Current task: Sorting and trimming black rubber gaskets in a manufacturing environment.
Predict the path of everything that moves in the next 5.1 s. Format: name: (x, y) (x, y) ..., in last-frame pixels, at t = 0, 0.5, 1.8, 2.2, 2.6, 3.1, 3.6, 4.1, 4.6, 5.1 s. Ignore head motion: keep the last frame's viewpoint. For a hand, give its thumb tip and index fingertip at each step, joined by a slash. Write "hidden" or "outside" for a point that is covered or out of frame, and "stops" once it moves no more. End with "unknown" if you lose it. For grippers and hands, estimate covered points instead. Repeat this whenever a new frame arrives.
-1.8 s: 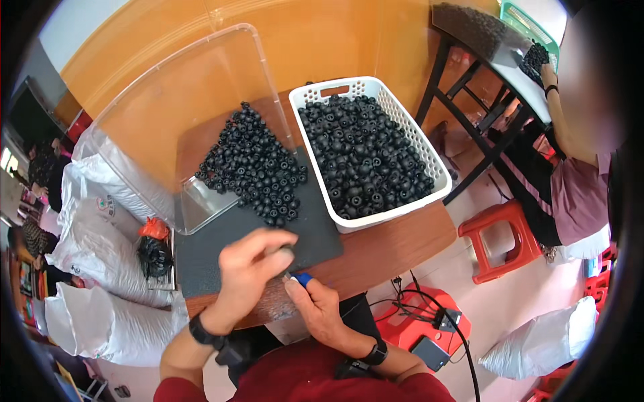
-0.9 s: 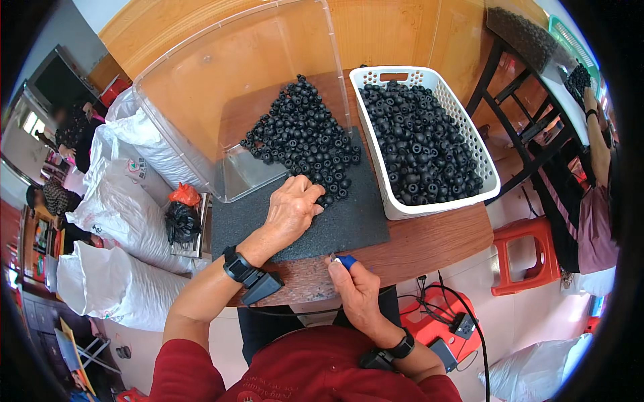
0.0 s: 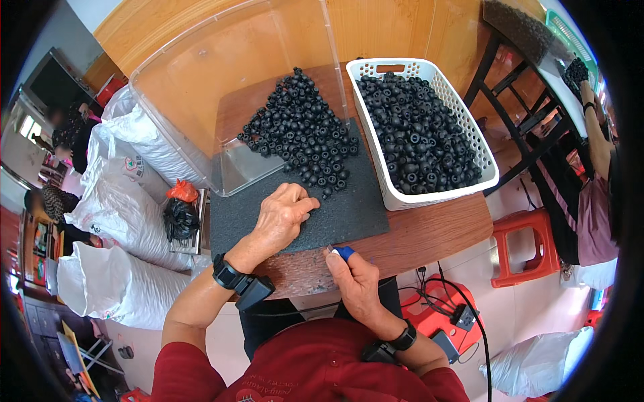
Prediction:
small white-handled trimming knife: (334, 252) (334, 249) (313, 256) (313, 259) (314, 261) (310, 270) (324, 255) (329, 255) stops
black rubber gasket: (308, 209) (311, 213) (295, 257) (295, 260) (298, 260) (298, 265) (305, 260) (344, 190) hidden hidden
left hand: (304, 217)/(314, 203) (307, 220)/(311, 207) (293, 259)/(299, 247) (295, 265)/(299, 250) (295, 263)/(304, 250) (294, 267)/(305, 258) (305, 264)/(309, 254) (349, 193)/(349, 180) (314, 177)/(317, 162) (326, 197)/(323, 186)
right hand: (331, 258)/(330, 261) (331, 255)/(330, 261) (308, 265)/(315, 255) (304, 268)/(315, 258) (301, 270)/(317, 253) (300, 274)/(312, 264) (312, 263)/(318, 267) (326, 260)/(325, 263) stops

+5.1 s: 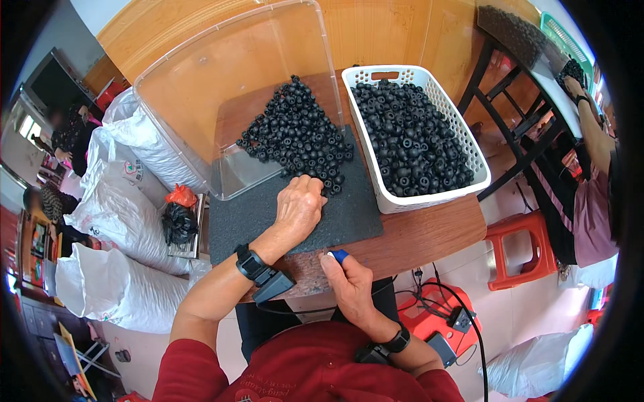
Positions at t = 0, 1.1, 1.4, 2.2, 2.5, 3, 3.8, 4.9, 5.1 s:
small white-handled trimming knife: (329, 255) (320, 257) (319, 258) (316, 261) (319, 262) (317, 266) (319, 268) (313, 273) (323, 264)
left hand: (322, 201)/(319, 191) (302, 263)/(308, 248) (299, 261)/(305, 251) (295, 262)/(303, 254) (297, 263)/(304, 251) (294, 263)/(307, 258) (294, 268)/(304, 260) stops
right hand: (327, 261)/(322, 261) (315, 265)/(319, 262) (312, 266)/(319, 268) (302, 273)/(317, 264) (302, 274)/(321, 254) (302, 276)/(321, 253) (300, 280)/(322, 258) (300, 280)/(314, 266) (311, 273)/(317, 270)

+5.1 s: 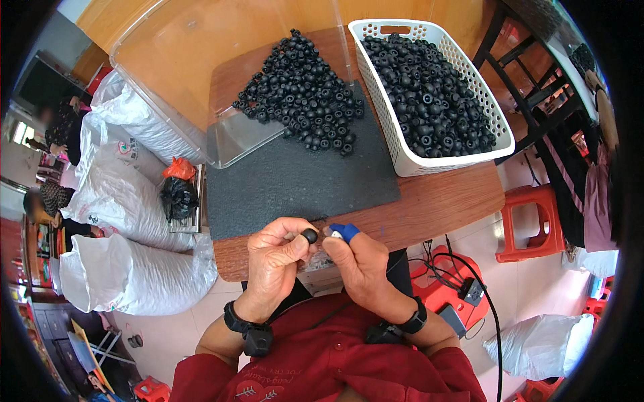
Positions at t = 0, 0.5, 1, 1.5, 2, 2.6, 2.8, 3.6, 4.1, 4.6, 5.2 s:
black rubber gasket: (309, 236) (313, 240) (314, 235) (347, 173) hidden hidden hidden hidden hidden hidden hidden
black rubber gasket: hidden hidden hidden hidden hidden (301, 151) (297, 161) (309, 222) (312, 230) (312, 233) (313, 236)
left hand: (304, 239)/(310, 230) (308, 247)/(312, 232) (311, 241)/(313, 227) (351, 176)/(349, 164) (321, 97)/(325, 87) (302, 157)/(302, 143) (297, 170)/(299, 153) (311, 231)/(313, 213) (315, 239)/(316, 219) (316, 243)/(317, 224) (317, 247)/(318, 228)
right hand: (322, 247)/(328, 242) (323, 242)/(326, 242) (323, 242)/(325, 240) (332, 239)/(326, 239) (340, 234)/(337, 242) (339, 235)/(333, 237) (339, 235)/(335, 240) (331, 233)/(331, 228) (327, 235)/(333, 237) (319, 240)/(332, 234) (322, 245)/(331, 243)

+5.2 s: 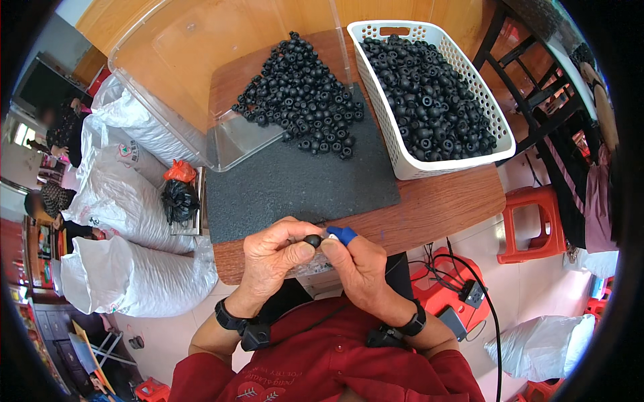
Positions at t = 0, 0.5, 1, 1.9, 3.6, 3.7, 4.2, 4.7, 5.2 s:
small white-handled trimming knife: (331, 237) (334, 235) (334, 231) (340, 229) (340, 221) (338, 223) (337, 225) stops
left hand: (317, 251)/(318, 233) (323, 255)/(322, 236) (321, 247)/(322, 230) (304, 115)/(308, 102) (326, 230)/(328, 217) (325, 231)/(325, 219) (325, 229)/(325, 217) (324, 234)/(323, 222) (321, 235)/(320, 222)
right hand: (322, 249)/(330, 247) (328, 243)/(324, 248) (331, 239)/(327, 239) (334, 238)/(330, 238) (341, 230)/(337, 230) (339, 233)/(337, 233) (337, 232)/(339, 236) (331, 237)/(337, 229) (340, 237)/(337, 228)

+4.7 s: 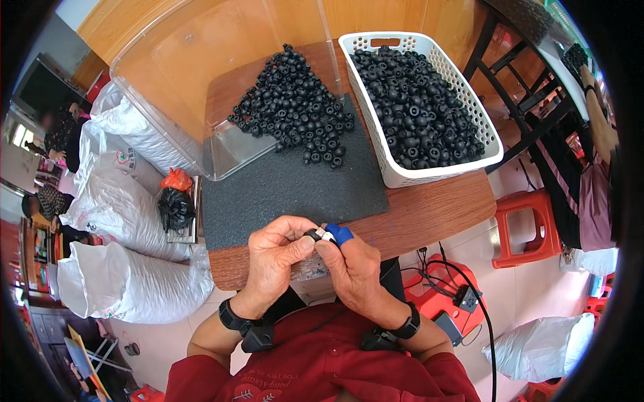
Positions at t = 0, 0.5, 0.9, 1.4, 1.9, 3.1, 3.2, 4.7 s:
black rubber gasket: (312, 235) (311, 235) (310, 238) (312, 242) (313, 241) (331, 208) (336, 197) hidden
left hand: (315, 240)/(314, 229) (312, 242)/(311, 229) (310, 245)/(309, 231) (313, 249)/(313, 234) (310, 244)/(313, 235) (334, 211)/(332, 200) (340, 199)/(338, 188) (295, 184)/(294, 171)
right hand: (321, 243)/(328, 235) (330, 243)/(328, 234) (327, 245)/(325, 239) (319, 249)/(327, 236) (318, 253)/(323, 248) (333, 242)/(325, 243) (332, 243)/(324, 244) (336, 239)/(327, 243)

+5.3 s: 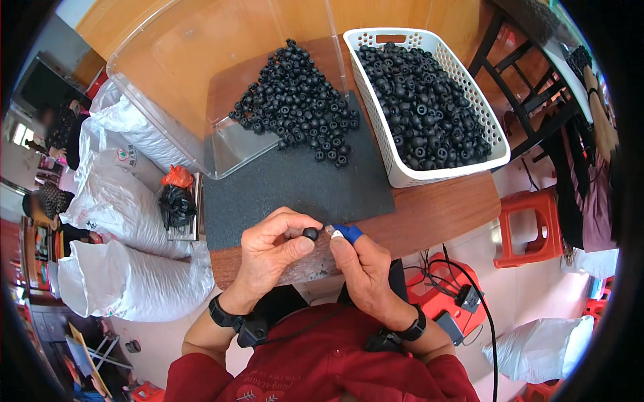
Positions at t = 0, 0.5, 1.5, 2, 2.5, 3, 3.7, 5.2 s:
small white-handled trimming knife: (335, 234) (329, 239) (328, 246) (331, 240) (333, 240) (333, 242) (335, 241) (334, 232)
black rubber gasket: (310, 234) (315, 242) (311, 248) (314, 246) (317, 248) (355, 206) hidden hidden
left hand: (315, 245)/(315, 225) (320, 251)/(320, 234) (320, 259)/(318, 243) (321, 258)/(317, 240) (322, 257)/(322, 242) (357, 213)/(359, 192) (308, 159)/(320, 149) (324, 245)/(325, 226)
right hand: (335, 242)/(332, 238) (329, 248)/(330, 244) (318, 256)/(329, 252) (330, 246)/(325, 249) (329, 248)/(323, 255) (325, 248)/(322, 251) (326, 248)/(322, 248) (337, 239)/(333, 241)

